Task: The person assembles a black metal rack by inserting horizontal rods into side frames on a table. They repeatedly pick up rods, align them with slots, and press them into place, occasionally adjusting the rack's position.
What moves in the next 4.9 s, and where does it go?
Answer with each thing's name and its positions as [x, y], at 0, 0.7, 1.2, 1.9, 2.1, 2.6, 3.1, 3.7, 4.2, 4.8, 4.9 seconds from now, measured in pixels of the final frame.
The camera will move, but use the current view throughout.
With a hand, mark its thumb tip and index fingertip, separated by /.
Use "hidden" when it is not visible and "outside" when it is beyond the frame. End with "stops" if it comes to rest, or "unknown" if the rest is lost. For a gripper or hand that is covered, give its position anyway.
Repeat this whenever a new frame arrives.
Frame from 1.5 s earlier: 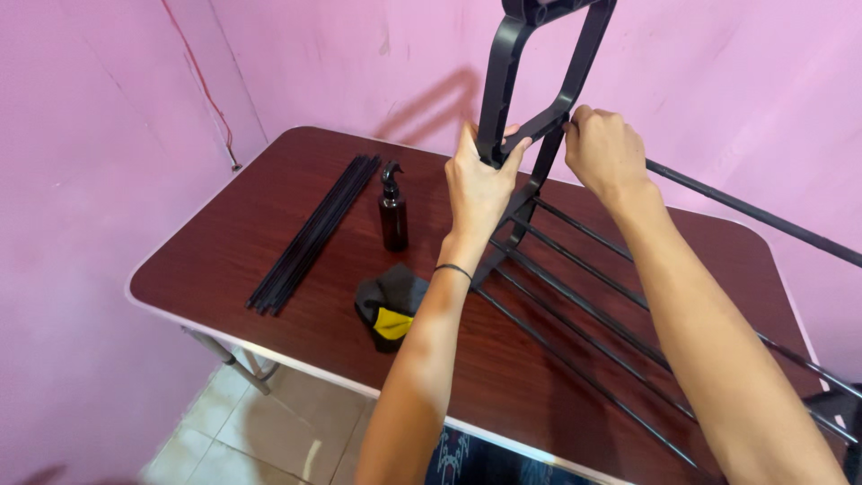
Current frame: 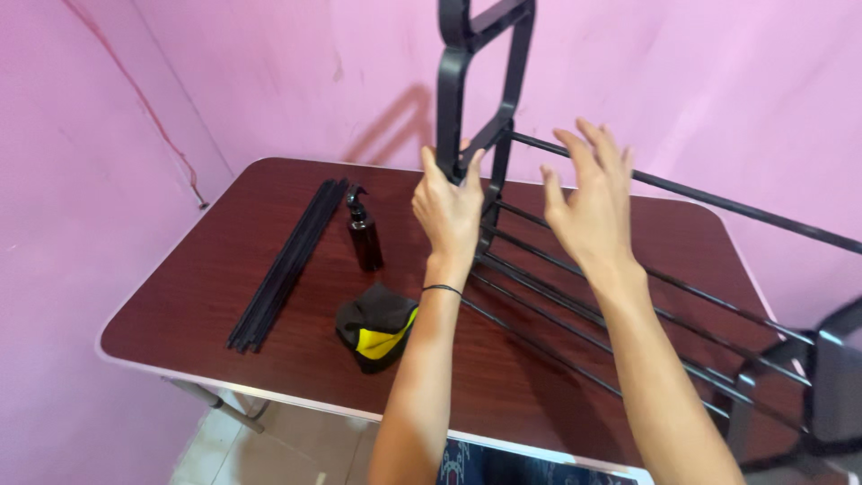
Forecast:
black rack side frame: [482, 140] [470, 159] [468, 184] [466, 216] stops
black rack side frame: [832, 377] outside outside [851, 208] [857, 209] [860, 215] [860, 221] outside outside outside outside
thin black rod: [680, 191] [671, 186] [640, 171] [628, 180] [628, 180] [601, 198] [601, 207] [604, 216] [595, 214] [613, 251] [603, 264]
thin black rod: [646, 344] [642, 328] [630, 310] [616, 326] stops
left hand: [478, 148]/[443, 152] [475, 176]/[431, 176] [503, 238]/[462, 209] [756, 273]/[772, 231] [787, 216]/[817, 181] [781, 192]/[790, 180] [775, 193]/[785, 183] [782, 200]/[785, 194] [789, 198]/[767, 196] [798, 277]/[741, 275] [792, 314]/[738, 305]
right hand: [549, 172]/[560, 134] outside [805, 240]/[843, 196] [806, 187]/[831, 173] [811, 184]/[829, 179] [822, 188]/[833, 188] [830, 196]/[828, 192] [828, 195]/[830, 192] [824, 194]/[828, 197] [810, 189]/[829, 165] [794, 184]/[801, 157]

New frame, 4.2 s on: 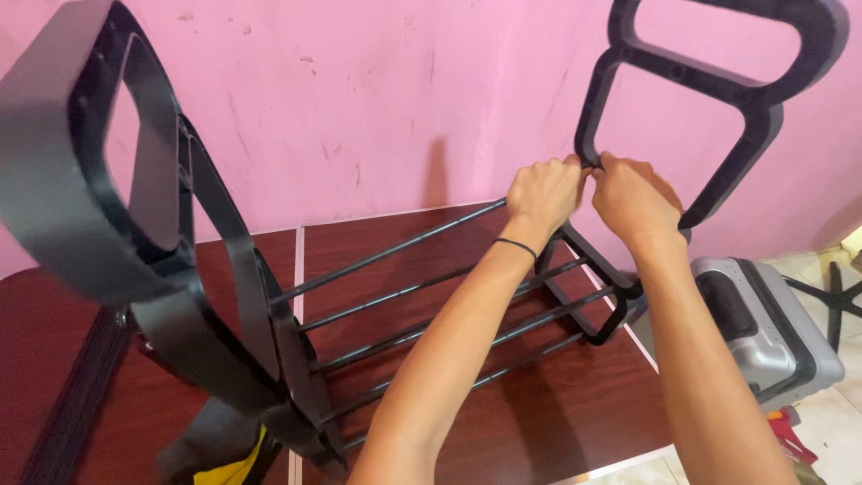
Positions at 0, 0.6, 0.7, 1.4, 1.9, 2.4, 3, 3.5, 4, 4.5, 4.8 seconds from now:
thin black rod: [424, 237] [447, 280] [440, 299] [420, 483] outside outside outside outside outside outside outside
left hand: [580, 175]/[564, 175] [605, 256]/[564, 263] [610, 293]/[570, 294] outside outside outside outside outside outside outside outside
right hand: [600, 171]/[605, 170] [587, 172]/[594, 145] [571, 175]/[568, 149] [378, 444]/[374, 407] outside outside outside outside outside outside/[101, 476] outside/[102, 476]

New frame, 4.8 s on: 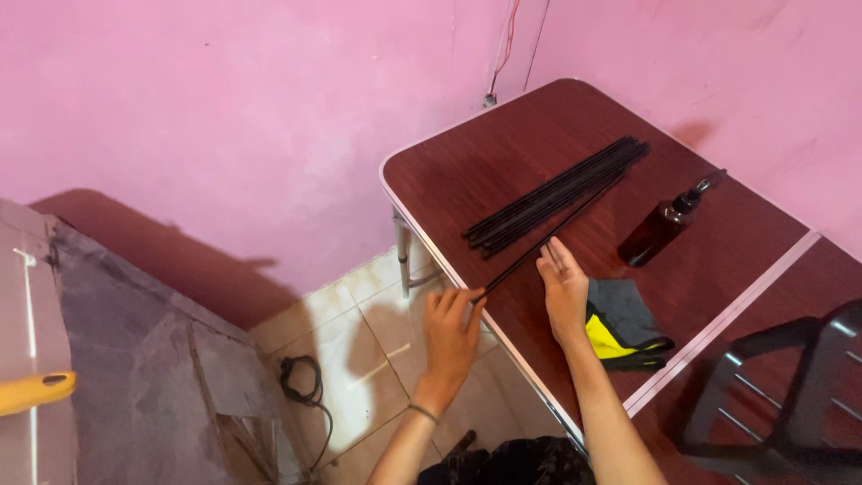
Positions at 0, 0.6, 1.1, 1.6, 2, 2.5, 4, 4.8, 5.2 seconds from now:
black rack side frame: [808, 384] [808, 384] [808, 384] [808, 384] [808, 384] outside outside outside outside
thin black rod: [550, 238] [578, 206] [587, 204] [585, 205] [585, 205] hidden hidden hidden hidden
left hand: [484, 302]/[481, 291] [517, 262]/[514, 249] [517, 260]/[506, 237] [543, 272]/[532, 252] [796, 419]/[758, 341] [774, 351]/[768, 322] [762, 328]/[771, 303] stops
right hand: [542, 261]/[553, 239] [531, 263]/[545, 235] [522, 259]/[542, 232] [650, 391]/[638, 370] [827, 438]/[842, 408] [814, 406]/[835, 375] [792, 332]/[806, 330] [788, 333]/[799, 331] [784, 332]/[794, 338]

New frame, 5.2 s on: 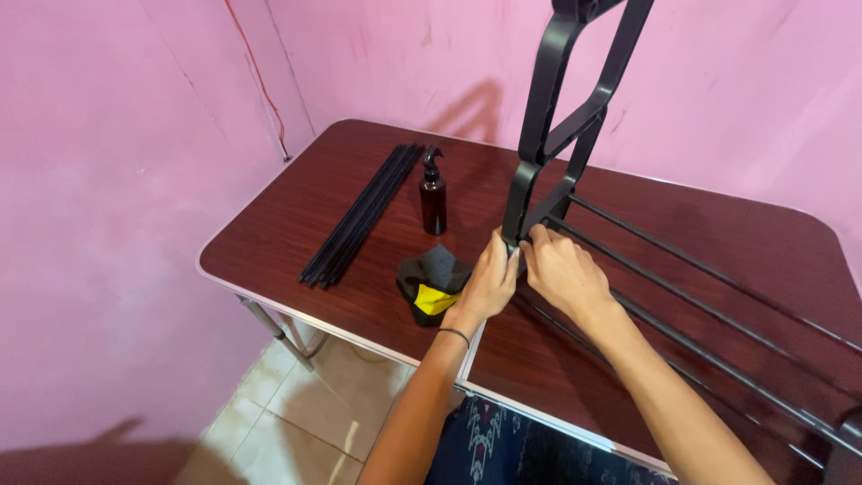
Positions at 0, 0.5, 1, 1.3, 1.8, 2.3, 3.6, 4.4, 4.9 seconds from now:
black rack side frame: [568, 131] [567, 126] [563, 125] [569, 127] [546, 127] [528, 142] stops
black rack side frame: [846, 338] [846, 338] [846, 338] [846, 338] [846, 338] outside outside outside outside
thin black rod: [680, 341] [678, 337] [683, 339] [690, 352] [691, 345] [693, 321] [685, 285] [677, 293] [667, 288]
left hand: [516, 251]/[516, 225] [514, 249]/[512, 222] [515, 245]/[513, 230] [518, 248]/[515, 229] [512, 246]/[507, 235] [513, 253]/[507, 251] [837, 328]/[849, 312] outside outside
right hand: [526, 245]/[537, 245] [523, 242]/[537, 247] [526, 260]/[542, 264] [531, 273]/[541, 268] [683, 363]/[695, 347] outside outside outside outside

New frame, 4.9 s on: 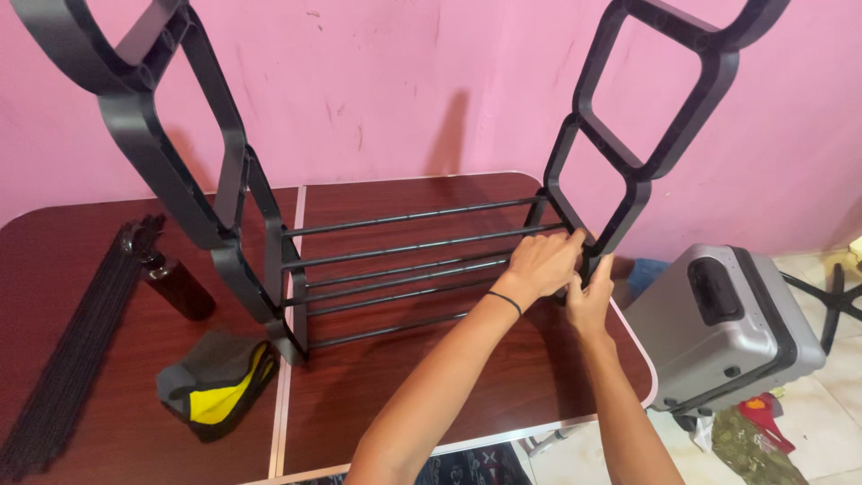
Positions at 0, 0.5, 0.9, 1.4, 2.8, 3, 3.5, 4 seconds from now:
black rack side frame: [610, 141] [611, 145] [616, 144] [617, 145] [540, 264] stops
thin black rod: [434, 276] [437, 279] [437, 277] [437, 279] [344, 427] [310, 449] outside outside
left hand: [577, 261]/[577, 240] [585, 252]/[581, 244] [577, 258]/[576, 239] [580, 260]/[561, 255] outside outside outside outside
right hand: [576, 266]/[591, 241] [574, 267]/[598, 238] [575, 267]/[593, 237] [578, 269]/[598, 236] [366, 397]/[351, 391] [338, 417]/[332, 414] outside outside

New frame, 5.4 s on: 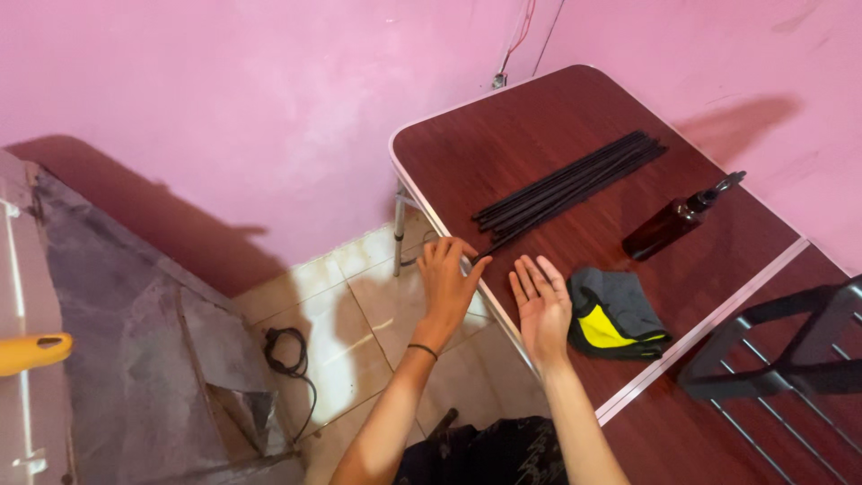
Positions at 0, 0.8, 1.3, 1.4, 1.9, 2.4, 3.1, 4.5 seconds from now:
black rack side frame: [815, 330] [815, 330] [815, 330] [815, 330] outside outside [859, 202] outside
thin black rod: [572, 202] [607, 199] [607, 199] [607, 199] hidden hidden hidden hidden
left hand: [489, 260]/[473, 256] [519, 276]/[512, 256] [768, 349]/[742, 279] [815, 368]/[783, 286] [778, 326]/[781, 288] [765, 317]/[768, 292] [757, 290]/[761, 257] [739, 251]/[705, 269]
right hand: [541, 277]/[539, 257] [545, 285]/[546, 267] [792, 376]/[787, 363] [839, 390]/[847, 372] [802, 416]/[834, 394] [851, 442]/outside [816, 459]/[822, 443] [782, 374]/[801, 329]

